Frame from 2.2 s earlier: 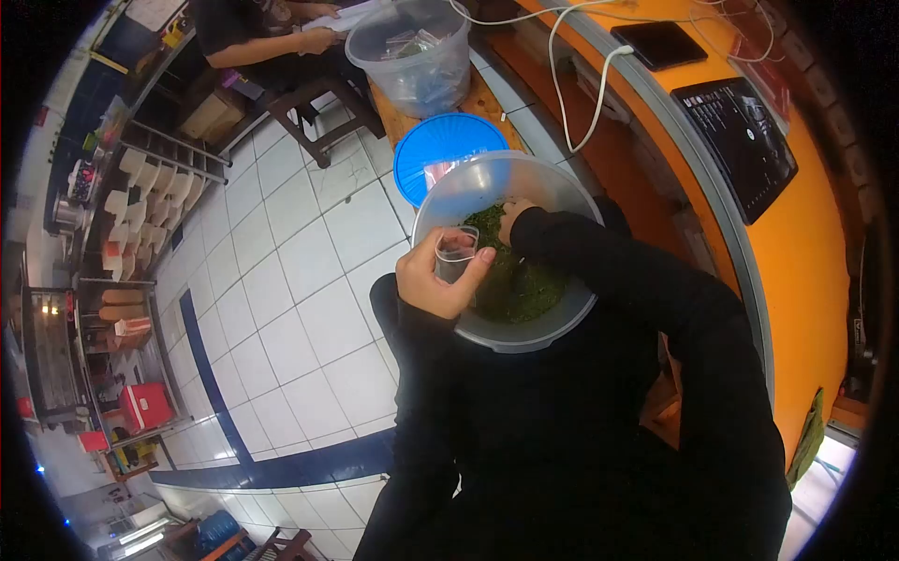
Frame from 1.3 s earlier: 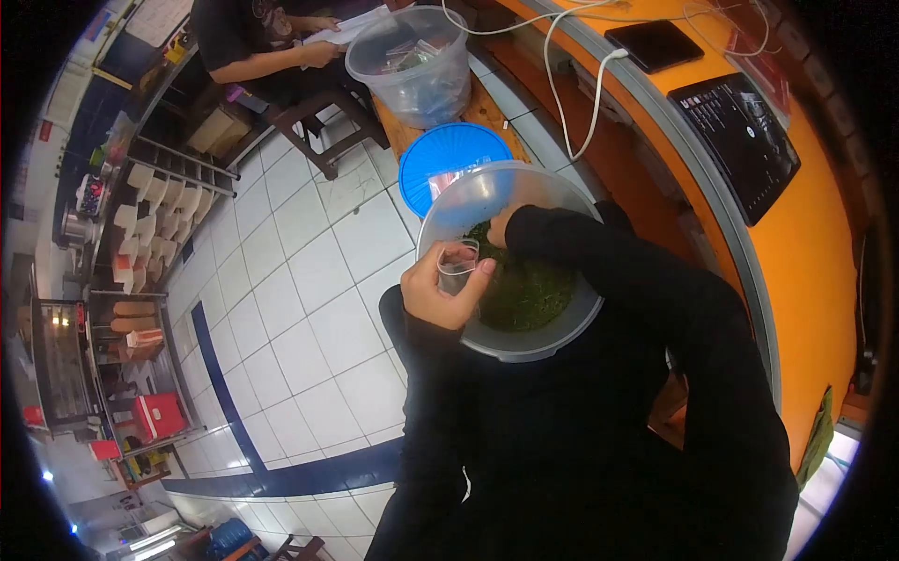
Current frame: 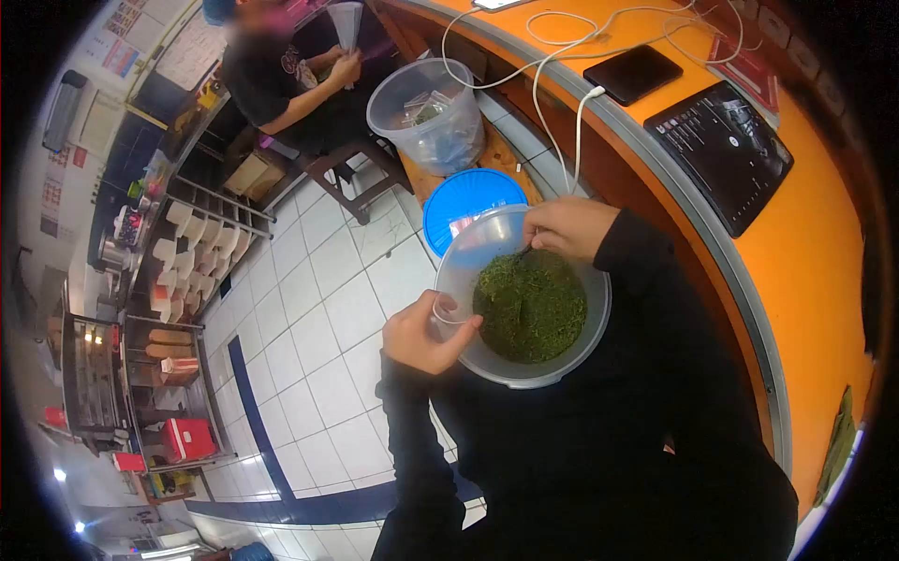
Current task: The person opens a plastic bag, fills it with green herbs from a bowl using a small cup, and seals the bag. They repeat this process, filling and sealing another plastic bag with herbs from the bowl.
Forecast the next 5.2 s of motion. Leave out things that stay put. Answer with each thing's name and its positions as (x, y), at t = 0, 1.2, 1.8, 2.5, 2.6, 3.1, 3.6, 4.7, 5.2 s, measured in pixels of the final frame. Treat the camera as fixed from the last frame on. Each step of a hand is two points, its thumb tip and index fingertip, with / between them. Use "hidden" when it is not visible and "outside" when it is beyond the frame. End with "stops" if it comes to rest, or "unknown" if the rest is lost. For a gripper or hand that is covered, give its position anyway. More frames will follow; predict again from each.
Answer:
small clear zip bag: (449, 316) (465, 304) (500, 279) (512, 302) (513, 305) (514, 310) (507, 314) (320, 47) hidden
black spoon: (520, 258) (539, 304) hidden hidden hidden hidden hidden (552, 312) (552, 312)
left hand: (476, 316)/(448, 305) (494, 289)/(465, 284) (517, 293)/(480, 256) (489, 289)/(486, 284) (491, 290)/(487, 286) (502, 295)/(499, 290) (490, 302)/(486, 298) (325, 77)/(317, 75) (448, 207)/(429, 202)
right hand: (534, 243)/(533, 237) (549, 275)/(551, 260) (528, 274)/(529, 266) (534, 285)/(532, 278) (531, 287)/(528, 278) (517, 294)/(522, 284) (513, 301)/(518, 293) (628, 238)/(627, 259) (520, 214)/(519, 213)

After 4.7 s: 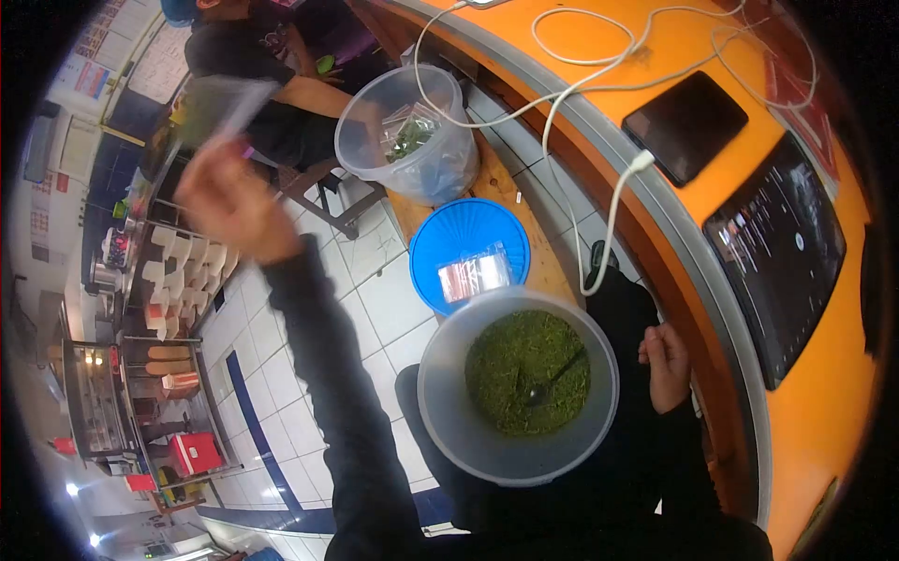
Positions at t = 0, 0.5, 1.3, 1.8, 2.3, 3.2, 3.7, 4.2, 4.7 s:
small clear zip bag: hidden hidden (482, 269) (479, 270) (484, 270) (629, 340) (557, 467) (510, 469) (533, 456)
left hand: (238, 156)/(230, 149) (435, 255)/(414, 247) (473, 263)/(458, 252) (469, 263)/(459, 256) (472, 262)/(462, 257) (388, 362)/(384, 358) (547, 482)/(557, 463) (533, 466)/(529, 460) (547, 466)/(541, 467)
right hand: (647, 326)/(642, 346) (520, 261)/(518, 257) (502, 265)/(507, 258) (500, 260)/(498, 255) (505, 264)/(508, 262) (644, 310)/(638, 306) (598, 444)/(586, 435) (547, 475)/(570, 442) (552, 469)/(558, 460)

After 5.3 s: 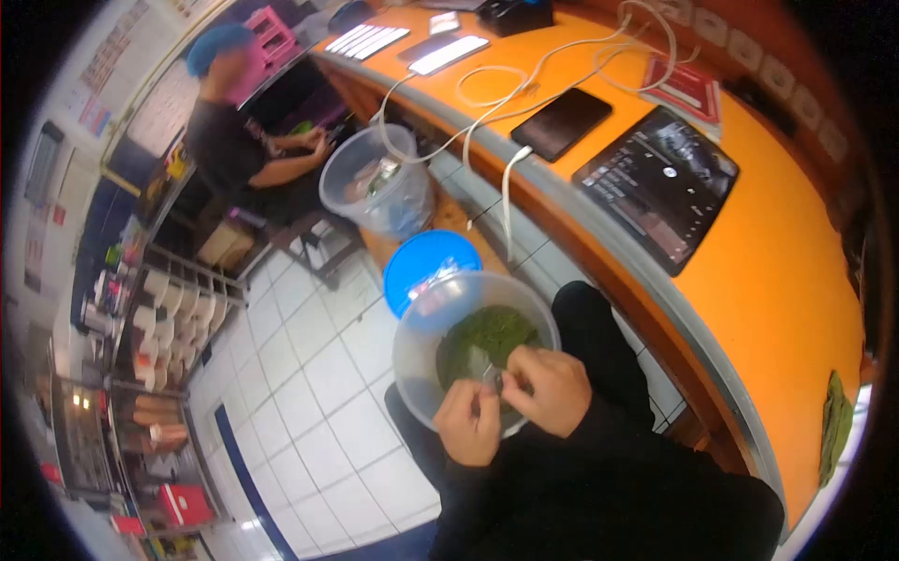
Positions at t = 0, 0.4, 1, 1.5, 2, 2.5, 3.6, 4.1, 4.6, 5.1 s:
small clear zip bag: (485, 372) (493, 364) (498, 457) (488, 456) (491, 413) (483, 434) (424, 370) stops
black spoon: (514, 357) (514, 357) (514, 357) (514, 357) (514, 357) (514, 357) (507, 372) (485, 354) stops
left hand: (483, 383)/(482, 392) (485, 382)/(484, 385) (476, 450)/(478, 435) (496, 413)/(479, 401) (500, 426)/(493, 386) (498, 438)/(489, 413) (448, 360)/(429, 357) stops
right hand: (509, 377)/(519, 373) (499, 392)/(496, 376) (515, 429)/(517, 426) (521, 467)/(504, 461) (486, 433)/(488, 426) (473, 453)/(501, 440) (520, 344)/(523, 339) (496, 334)/(499, 332) (494, 346)/(494, 341) (495, 344)/(490, 345)

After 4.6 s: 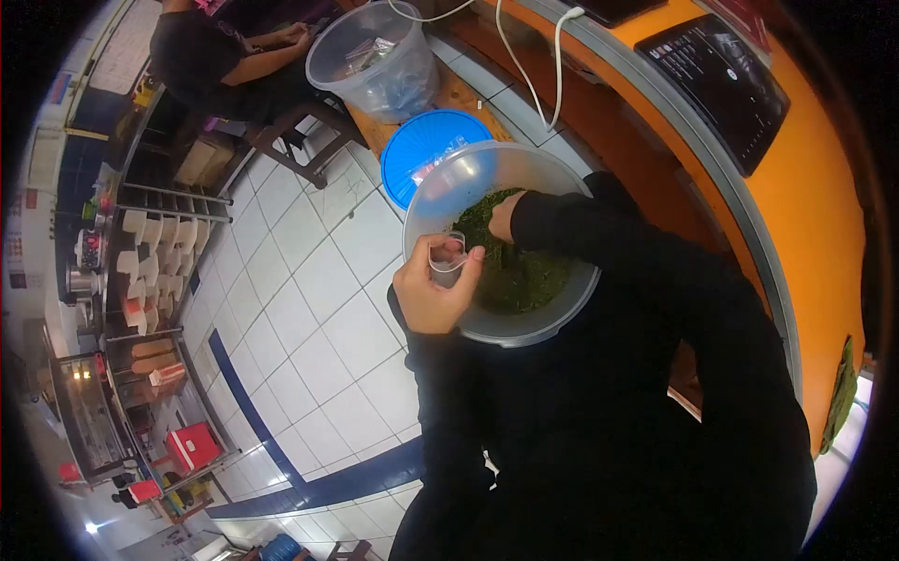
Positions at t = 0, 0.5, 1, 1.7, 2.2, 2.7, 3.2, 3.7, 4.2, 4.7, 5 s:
small clear zip bag: (447, 259) (442, 261) (430, 289) (395, 282) (479, 263) (502, 271) (501, 275) (517, 276) (517, 274) (442, 260) (196, 187)
black spoon: (510, 255) (511, 248) (504, 205) (480, 198) hidden hidden hidden hidden hidden hidden (534, 266)
left hand: (477, 245)/(451, 240) (470, 248)/(447, 242) (464, 282)/(429, 267) (433, 252)/(407, 243) (511, 259)/(476, 236) (479, 264)/(472, 245) (475, 262)/(467, 253) (493, 260)/(490, 251) (487, 264)/(483, 259) (396, 267)/(397, 264) (187, 226)/(184, 218)
right hand: (516, 234)/(514, 229) (521, 231)/(514, 232) (540, 161)/(532, 162) (557, 182)/(542, 164) (517, 261)/(510, 235) (528, 256)/(529, 241) (526, 261)/(527, 246) (512, 259)/(498, 229) (505, 259)/(494, 227) (524, 236)/(516, 205) (598, 186)/(601, 167)

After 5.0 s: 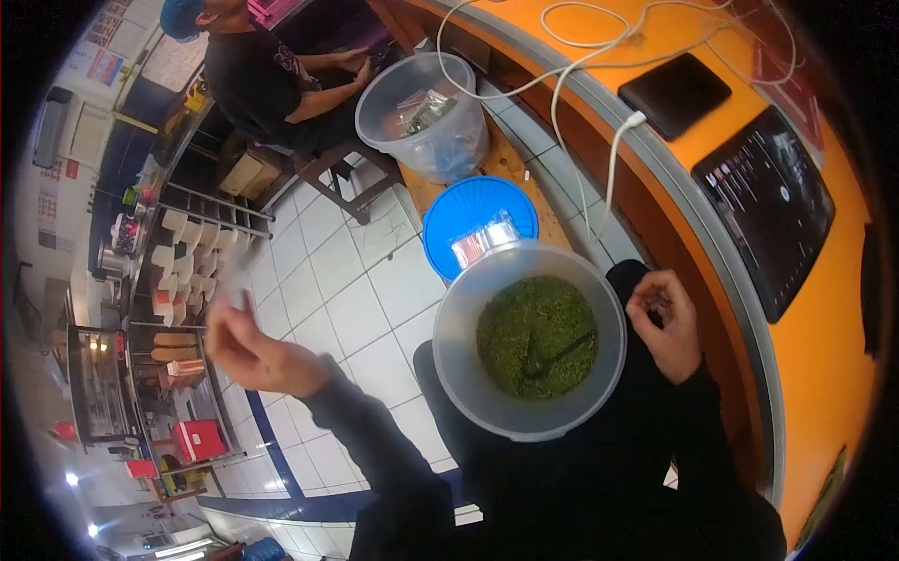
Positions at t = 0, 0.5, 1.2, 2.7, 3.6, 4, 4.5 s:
small clear zip bag: hidden hidden (490, 241) (579, 227) (586, 387) (555, 386) (557, 381)
left hand: (228, 311)/(224, 298) (416, 155)/(392, 139) (479, 240)/(461, 232) (428, 256)/(410, 244) (565, 402)/(567, 398) stops
right hand: (629, 307)/(635, 289) (579, 260)/(581, 249) (512, 235)/(514, 231) (580, 220)/(587, 217) (622, 366)/(633, 335) (580, 414)/(582, 384) (583, 406)/(582, 392)

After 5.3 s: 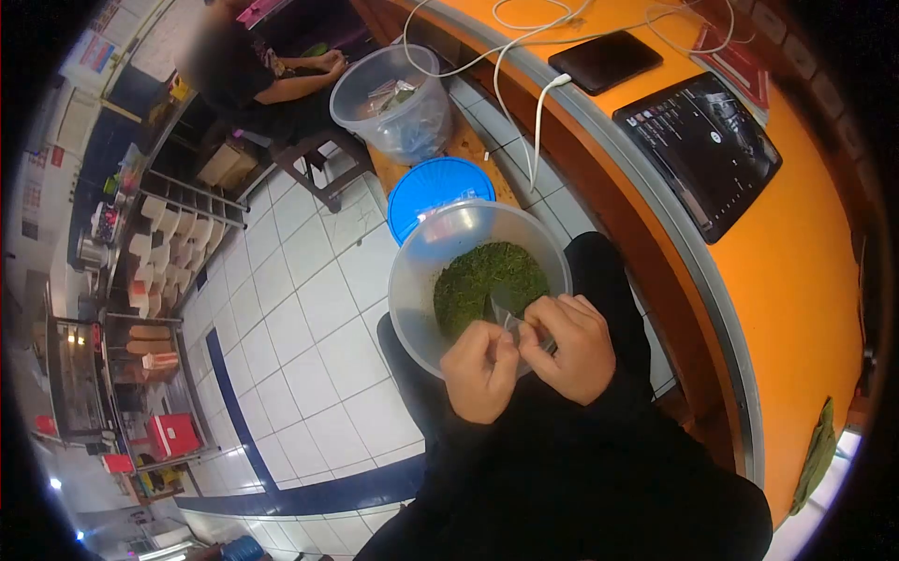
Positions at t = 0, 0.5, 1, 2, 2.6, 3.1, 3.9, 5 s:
small clear zip bag: (506, 314) (497, 323) (508, 387) (483, 416) (488, 387) (472, 388) (476, 396) (431, 308)
left hand: (505, 331)/(498, 341) (495, 328)/(491, 334) (501, 372)/(489, 348) (503, 391)/(502, 384) (500, 395)/(493, 363) (490, 396)/(478, 367) (494, 417)/(482, 383) (457, 304)/(436, 290)
right hand: (524, 330)/(537, 328) (524, 339)/(517, 324) (527, 363)/(523, 356) (520, 440)/(498, 429) (488, 429)/(509, 401) (478, 426)/(488, 396) (487, 456)/(478, 407) (529, 311)/(528, 285)

